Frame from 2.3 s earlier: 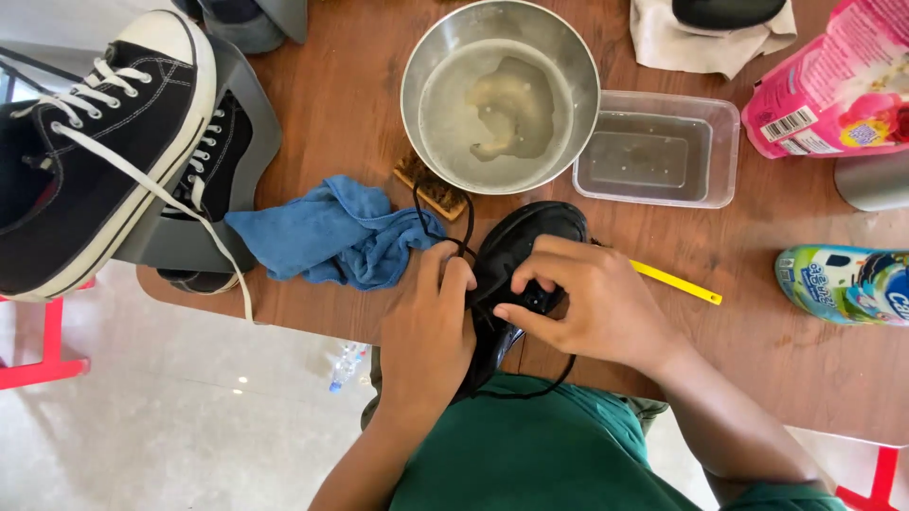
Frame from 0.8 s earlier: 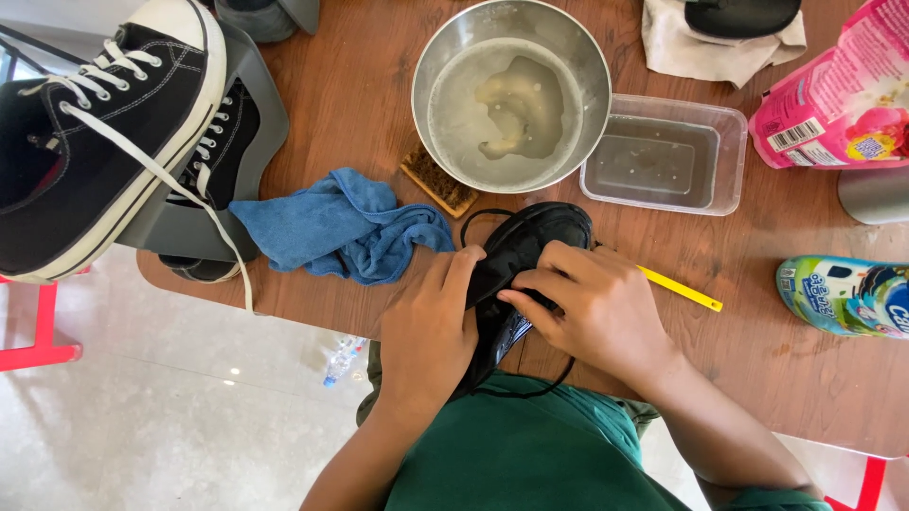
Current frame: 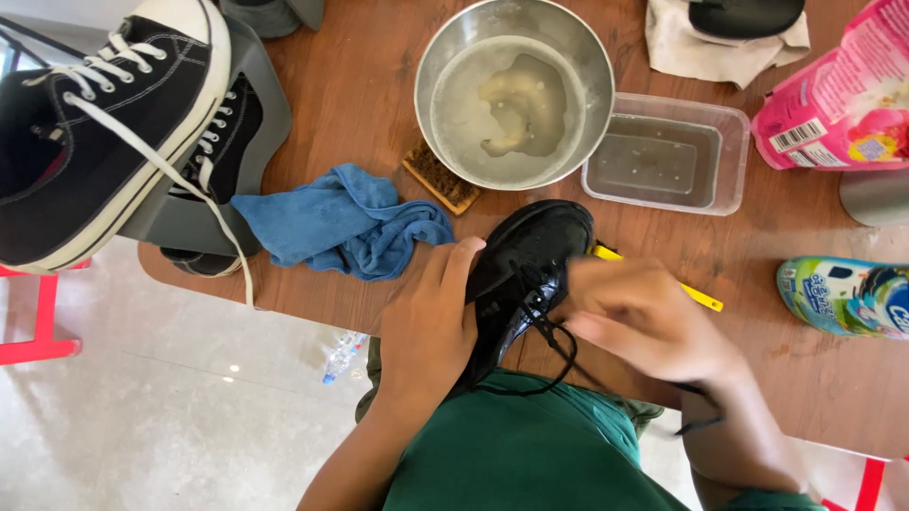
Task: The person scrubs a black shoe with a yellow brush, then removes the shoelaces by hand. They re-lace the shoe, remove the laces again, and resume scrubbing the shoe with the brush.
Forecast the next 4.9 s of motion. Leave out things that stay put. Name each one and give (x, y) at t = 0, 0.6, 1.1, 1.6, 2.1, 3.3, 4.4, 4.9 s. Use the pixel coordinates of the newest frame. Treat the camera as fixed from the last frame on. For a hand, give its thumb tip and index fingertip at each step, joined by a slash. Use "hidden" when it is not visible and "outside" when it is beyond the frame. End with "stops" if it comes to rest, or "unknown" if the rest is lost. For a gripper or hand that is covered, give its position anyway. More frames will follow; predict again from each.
black leather shoe: (508, 291) (508, 291) (510, 295) (503, 296) (497, 297) (496, 291) (472, 300) (480, 299)
black shoelace: (561, 341) (559, 359) (555, 375) (543, 369) (538, 360) (570, 376) (517, 367) (521, 308)
left hand: (450, 302)/(478, 248) (457, 292)/(488, 238) (465, 298)/(509, 262) (487, 282)/(507, 263) (486, 271)/(493, 254) (504, 331)/(510, 329) (475, 328)/(471, 339) (478, 326)/(478, 334)
right hand: (573, 322)/(622, 330) (535, 309)/(535, 326) (543, 342)/(558, 343) (517, 305)/(543, 316) (517, 296)/(521, 303) (544, 297)/(523, 297) (498, 320)/(507, 328) (577, 273)/(591, 303)

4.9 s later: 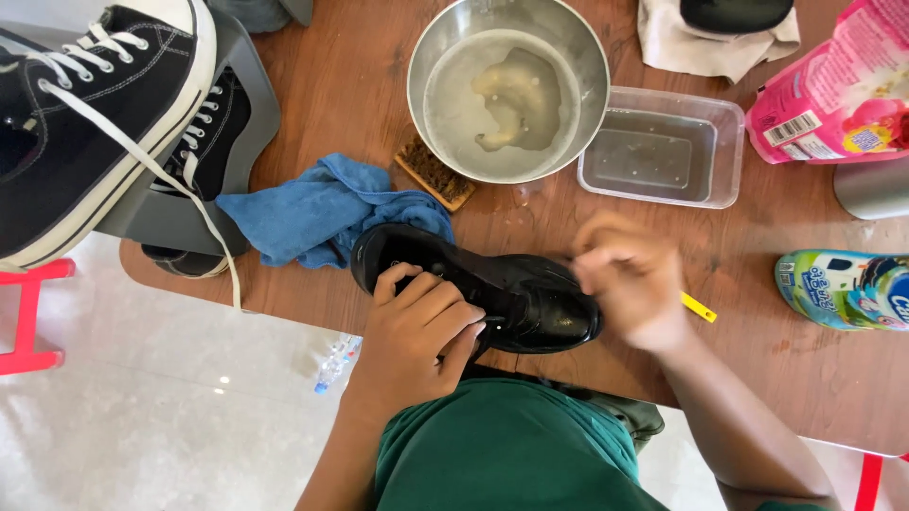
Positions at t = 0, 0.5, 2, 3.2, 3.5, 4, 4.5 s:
black shoelace: (518, 301) (536, 283) (537, 283) (590, 250) (603, 229) (609, 220) (607, 218)
left hand: (475, 319)/(475, 328) (482, 325)/(478, 329) (481, 319)/(470, 318) (490, 359)/(465, 324) (505, 359)/(470, 317) (507, 350)/(472, 318) (500, 335)/(475, 322)
right hand: (575, 263)/(591, 293) (509, 305)/(509, 301) (616, 252)/(589, 265) (651, 248)/(654, 251) (504, 315)/(507, 306) (549, 288)/(560, 282) (514, 305)/(520, 298)

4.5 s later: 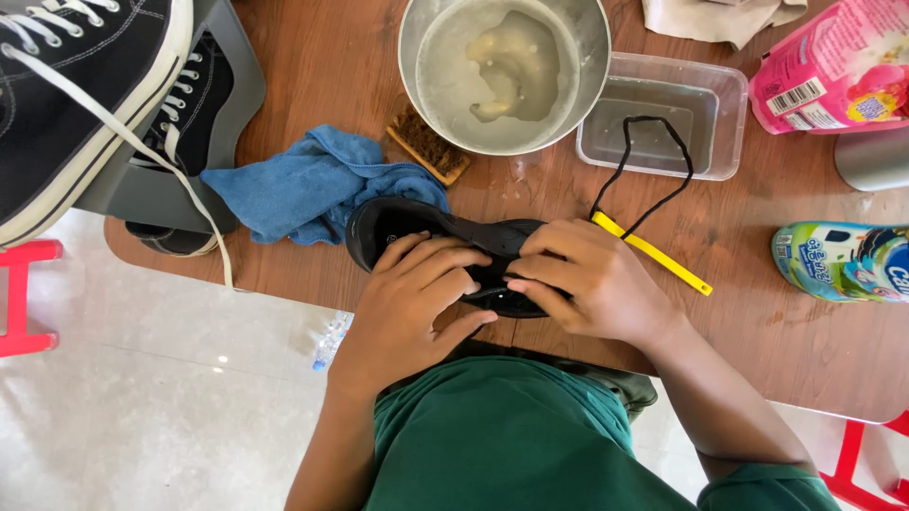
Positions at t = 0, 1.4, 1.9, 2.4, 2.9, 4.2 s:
black leather shoe: (473, 260) (475, 260) (471, 260) (505, 232) (509, 225) (532, 212)
black shoelace: (604, 192) (606, 191) (612, 179) (640, 162) (699, 130) (733, 114)
left hand: (495, 310)/(470, 298) (504, 296)/(471, 296) (500, 286)/(464, 296) (542, 259)/(513, 279) (568, 206)/(540, 216) (625, 204)/(649, 128)
right hand: (509, 280)/(515, 273) (526, 251)/(520, 255) (600, 209)/(577, 236) (641, 164)/(676, 175) (673, 153)/(684, 198) (719, 222)/(660, 233)

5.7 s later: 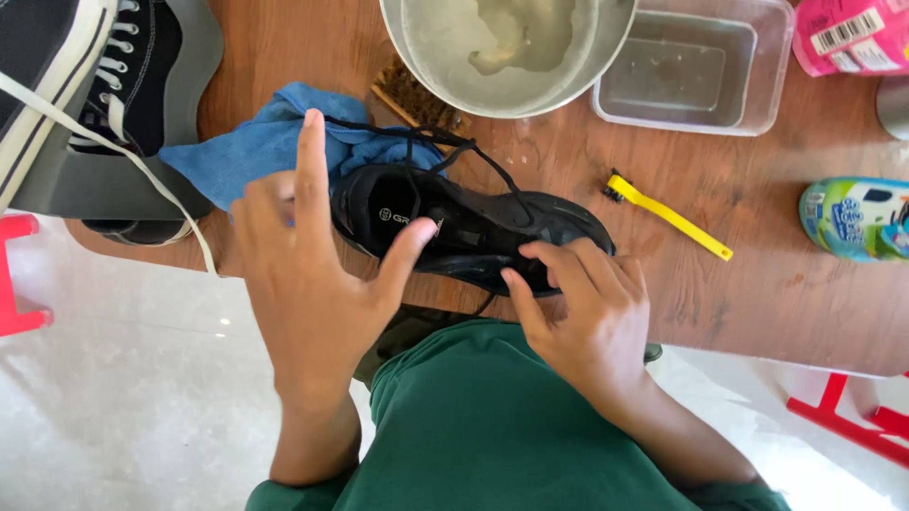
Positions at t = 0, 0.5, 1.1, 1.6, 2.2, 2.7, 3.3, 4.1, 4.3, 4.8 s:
black leather shoe: (473, 231) (475, 236) (469, 235) (476, 229) (468, 259) (476, 263) (467, 257) (463, 257) stops
black shoelace: (447, 153) (436, 164) (447, 178) (561, 338) (517, 310) (697, 374) (506, 271) (673, 365) (855, 378) (576, 273)
left hand: (430, 217)/(315, 123) (508, 288)/(490, 255) (498, 275)/(468, 280) (516, 282)/(549, 265) (533, 309)/(522, 234) (482, 298)/(468, 207) (495, 286)/(483, 253) (495, 287)/(480, 267) (486, 289)/(478, 264) (491, 297)/(480, 260)
right hand: (510, 264)/(525, 256) (521, 267)/(530, 253) (529, 310)/(550, 325) (561, 426)/(519, 417) (524, 274)/(515, 266) (796, 380)/(743, 386) (506, 306)/(543, 260) (695, 361)/(625, 317) outside (518, 268)/(533, 254)

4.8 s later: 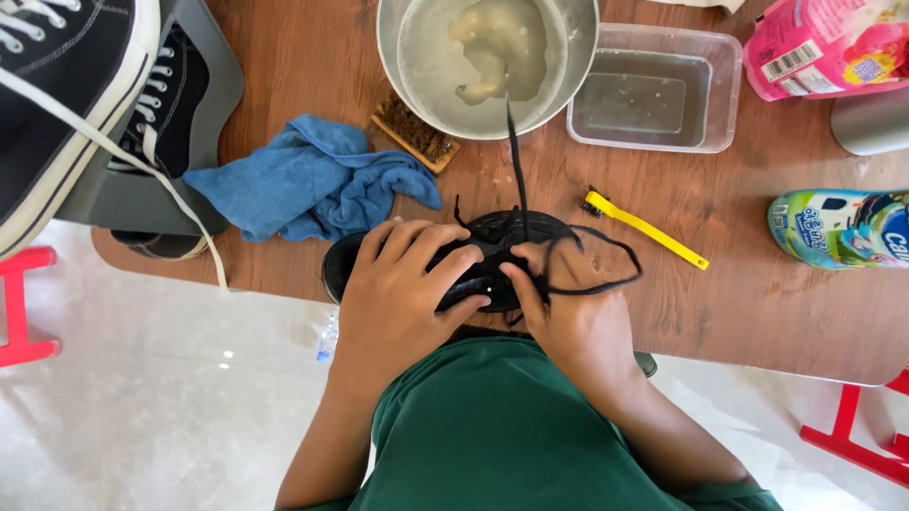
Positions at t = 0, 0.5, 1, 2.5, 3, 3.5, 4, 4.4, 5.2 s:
black leather shoe: (454, 264) (457, 263) (459, 261) (459, 265) (445, 277) (445, 277) (444, 265) (427, 264) (434, 271)
black shoelace: (554, 263) (597, 326) (603, 381) (554, 302) (550, 291) (422, 241) (364, 188) stops
left hand: (483, 295)/(471, 259) (486, 289)/(475, 254) (494, 290)/(474, 251) (499, 242)/(507, 243) (502, 339)/(495, 244) (342, 196)/(339, 183) (268, 228)/(299, 159) (394, 253)/(388, 254) (457, 309)/(392, 314)
right hand: (507, 267)/(520, 255) (630, 357)/(581, 331) (642, 446)/(652, 449) (511, 304)/(529, 313) (475, 323)/(484, 319) (390, 320)/(384, 184) (509, 234)/(503, 218) (481, 247)/(491, 231) (488, 225)/(477, 193)

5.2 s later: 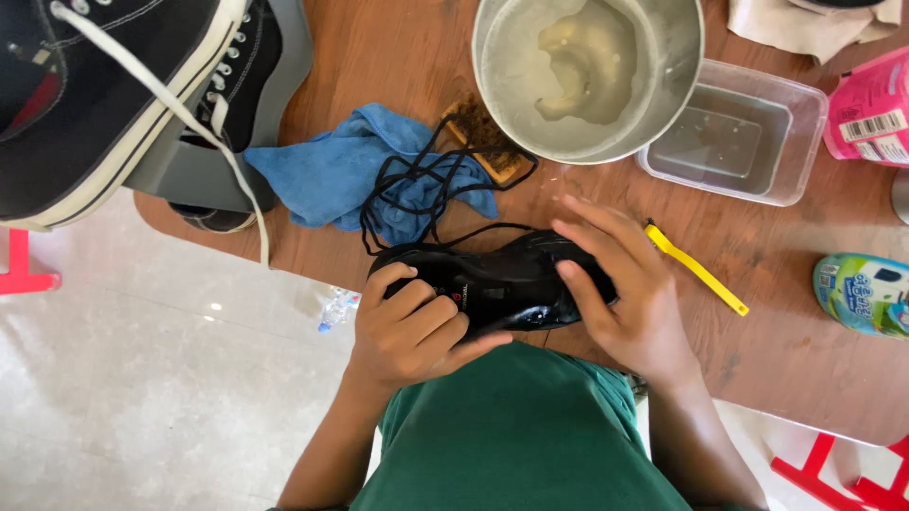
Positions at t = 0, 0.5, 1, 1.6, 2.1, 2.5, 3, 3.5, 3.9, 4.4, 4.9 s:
black leather shoe: (490, 288) (597, 321) (599, 308) (591, 309) (591, 290) (599, 297) (601, 334) (695, 311) (704, 291) (725, 259) (718, 247)
yellow brush: (697, 270) (697, 270) (717, 274) (756, 271) (769, 287) (761, 289) (759, 304) (839, 279) (829, 132) (767, 159) (769, 162)
left hand: (516, 335)/(450, 331) (571, 312)/(514, 313) (561, 319)/(536, 280) (536, 331)/(513, 306) (548, 330)/(519, 269) (563, 339)/(530, 288) (591, 389)/(563, 362) (677, 354)/(645, 327) (723, 288)/(710, 221) (710, 259)/(721, 216) (692, 252)/(721, 206)
right hand: (565, 258)/(558, 223) (694, 342)/(708, 257) (762, 314)/(735, 276) (768, 318)/(767, 311) (782, 334)/(743, 331) (784, 334)/(739, 339) (794, 350)/(747, 349) (899, 320)/(862, 313) outside/(899, 155) (839, 129)/(834, 161) (840, 129)/(835, 168)

